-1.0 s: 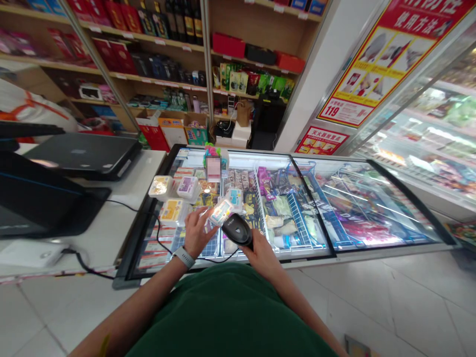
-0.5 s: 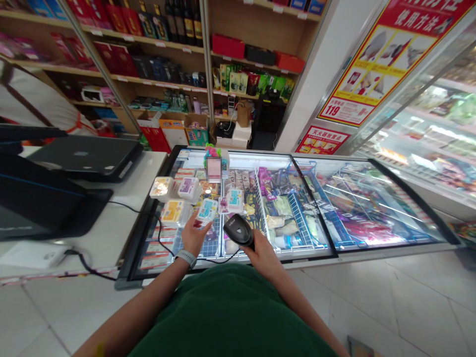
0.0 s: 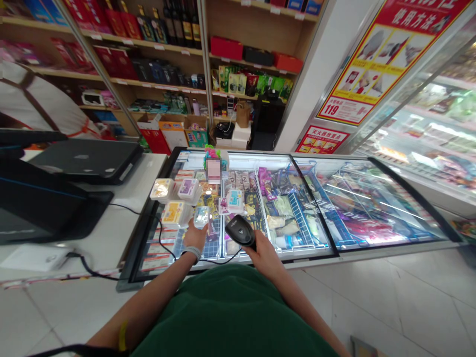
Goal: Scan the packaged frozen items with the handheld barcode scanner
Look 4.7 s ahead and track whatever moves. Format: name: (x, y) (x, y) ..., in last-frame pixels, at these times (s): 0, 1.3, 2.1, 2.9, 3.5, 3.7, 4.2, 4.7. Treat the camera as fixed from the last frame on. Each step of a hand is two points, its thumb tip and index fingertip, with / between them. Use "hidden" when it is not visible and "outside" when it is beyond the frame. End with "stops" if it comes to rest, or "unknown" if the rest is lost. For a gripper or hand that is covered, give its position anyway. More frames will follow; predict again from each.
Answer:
black handheld barcode scanner: (241, 231) (263, 231) (252, 229) (239, 231) (241, 231) (241, 231) (243, 231) (256, 230)
clear tub with blue label: (236, 199) (240, 199) (231, 206) (223, 210) (216, 209) (205, 216) stops
left hand: (208, 224)/(194, 218) (241, 208)/(229, 200) (224, 217)/(222, 204) (216, 223)/(215, 210) (214, 222)/(207, 210) (209, 226)/(196, 218) (208, 226)/(192, 218) (236, 214)/(223, 205)
right hand: (245, 246)/(248, 241) (265, 246)/(267, 241) (255, 244)/(258, 240) (244, 246)/(247, 241) (246, 245)/(248, 239) (247, 245)/(249, 240) (247, 245)/(249, 239) (259, 244)/(261, 239)

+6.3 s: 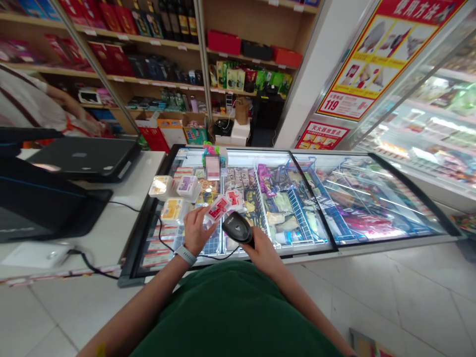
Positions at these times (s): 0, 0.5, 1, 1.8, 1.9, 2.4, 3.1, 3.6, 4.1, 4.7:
black handheld barcode scanner: (237, 228) (239, 227) (239, 226) (247, 226) (251, 225) (260, 229) (259, 230) (251, 226) (246, 226) (246, 228)
clear tub with red label: (218, 208) (219, 208) (208, 210) (202, 213) (202, 215) (202, 215) (202, 215) hidden hidden hidden
clear tub with red label: (234, 198) (234, 198) (234, 198) (234, 198) (234, 198) (234, 198) (233, 201) (230, 203) (218, 205) (208, 211)
left hand: (216, 221)/(210, 208) (216, 221)/(210, 208) (211, 221)/(199, 211) (212, 225)/(202, 215) (218, 224)/(211, 212) (229, 197)/(241, 191) (227, 203)/(232, 195) (225, 212)/(217, 199) (218, 214)/(205, 204) (213, 220)/(196, 216)
right hand: (243, 243)/(245, 238) (244, 241)/(246, 236) (244, 241)/(246, 235) (251, 241)/(254, 236) (254, 240)/(257, 236) (264, 243)/(266, 238) (261, 243)/(263, 238) (253, 241)/(257, 236) (250, 241)/(253, 237) (249, 242)/(253, 238)

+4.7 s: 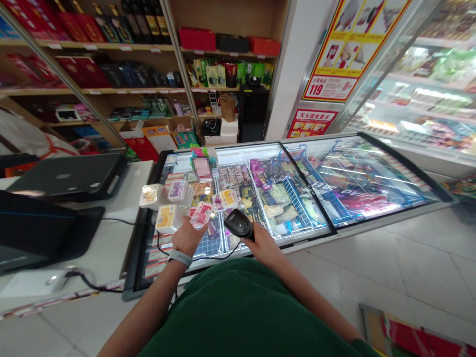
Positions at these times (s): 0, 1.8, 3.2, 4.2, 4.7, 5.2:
black handheld barcode scanner: (239, 224) (253, 225) (229, 228) (234, 226) (246, 221) (254, 226)
clear tub with yellow label: (228, 198) (229, 197) (198, 215) (191, 214) stops
left hand: (207, 221)/(189, 220) (235, 203)/(219, 199) (198, 228)/(189, 216) (195, 221)/(183, 218) (221, 215)/(212, 207) (237, 203)/(219, 200)
right hand: (244, 238)/(247, 233) (257, 239)/(259, 234) (236, 242)/(239, 236) (240, 240)/(243, 234) (252, 235)/(254, 230) (258, 239)/(261, 234)

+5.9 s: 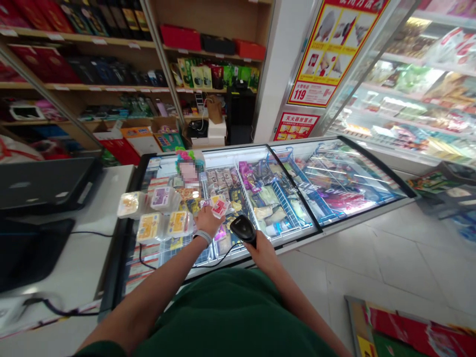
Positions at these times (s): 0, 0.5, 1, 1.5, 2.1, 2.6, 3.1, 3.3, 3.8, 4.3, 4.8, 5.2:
black handheld barcode scanner: (243, 229) (229, 232) (212, 241) (210, 241) (213, 239) (225, 232) (243, 232) (245, 233) (243, 230) (232, 230) (215, 239) (211, 242)
clear tub with red label: (218, 207) (201, 222) (184, 227) (186, 226) (174, 222) (178, 222) (174, 221) stops
clear tub with yellow label: hidden (216, 205) (216, 205) (216, 205) (216, 205) (216, 205) (219, 203) (219, 203) (220, 206) (208, 212) (187, 221) (187, 222)
left hand: (224, 215)/(213, 209) (202, 236)/(193, 222) (187, 240)/(174, 229) (188, 239)/(175, 228) (180, 231)/(164, 225) (192, 228)/(187, 221) (227, 210)/(209, 208) (227, 207)/(208, 204) (225, 213)/(213, 207) (207, 225)/(200, 212) (184, 235)/(176, 222) (185, 237)/(178, 223)
right hand: (247, 242)/(249, 237) (235, 246)/(236, 240) (221, 255)/(222, 248) (220, 255)/(220, 249) (222, 252)/(224, 246) (232, 245)/(233, 239) (247, 244)/(249, 240) (249, 246)/(251, 242) (247, 242)/(248, 237) (237, 241)/(238, 235) (221, 251)/(221, 244) (219, 255)/(219, 246)

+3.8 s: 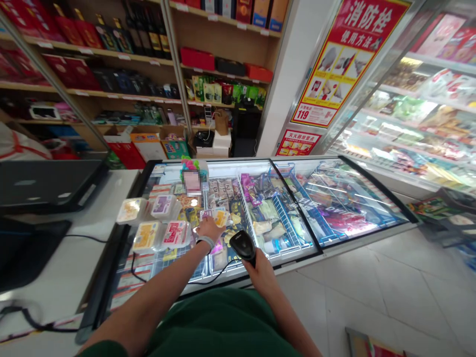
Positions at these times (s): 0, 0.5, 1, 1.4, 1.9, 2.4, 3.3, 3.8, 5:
black handheld barcode scanner: (242, 246) (232, 245) (214, 254) (210, 257) (210, 255) (210, 254) (213, 253) (234, 246) (240, 247)
clear tub with yellow label: (220, 218) (206, 225) (181, 237) (180, 238) (179, 238) (180, 238) (160, 241) (167, 235) (167, 235)
clear tub with purple label: (206, 215) (206, 215) (206, 215) (206, 215) (206, 215) (206, 215) (206, 215) (206, 215) (210, 224)
left hand: (224, 226)/(213, 219) (207, 237)/(201, 223) (182, 247)/(176, 233) (183, 249)/(177, 234) (183, 248)/(177, 234) (184, 247)/(178, 233) (174, 242)/(156, 233) (215, 231)/(204, 222) (214, 229)/(206, 222)
right hand: (246, 259)/(247, 254) (236, 258)/(237, 251) (220, 268)/(220, 259) (217, 272)/(217, 261) (218, 270)/(217, 260) (219, 269)/(218, 258) (221, 268)/(221, 258) (239, 259)/(240, 254) (244, 260)/(246, 255)

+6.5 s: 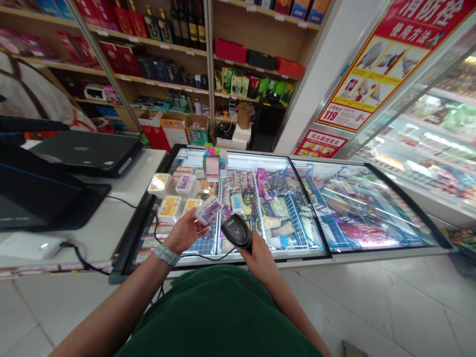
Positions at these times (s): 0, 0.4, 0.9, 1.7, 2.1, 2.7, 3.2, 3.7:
black handheld barcode scanner: (237, 231) (236, 232) (236, 231) (238, 230) (250, 229) (260, 238) (259, 236) (245, 235)
clear tub with purple label: (209, 210) (208, 210) (206, 208) (191, 207) stops
clear tub with blue label: (237, 203) (237, 203) (237, 203) (237, 203) (237, 203) (238, 202) (240, 209) (227, 214)
left hand: (197, 209)/(208, 212) (196, 209)/(207, 212) (194, 209)/(202, 210) (197, 215)/(188, 205) (231, 216)/(223, 205) (249, 207)/(233, 200) (243, 217)/(235, 207) (225, 225)/(223, 208)
right hand: (241, 246)/(244, 242) (239, 246)/(242, 242) (240, 245)/(242, 240) (242, 244)/(244, 238) (252, 242)/(254, 238) (263, 252)/(264, 247) (262, 250)/(263, 247) (249, 250)/(250, 242)

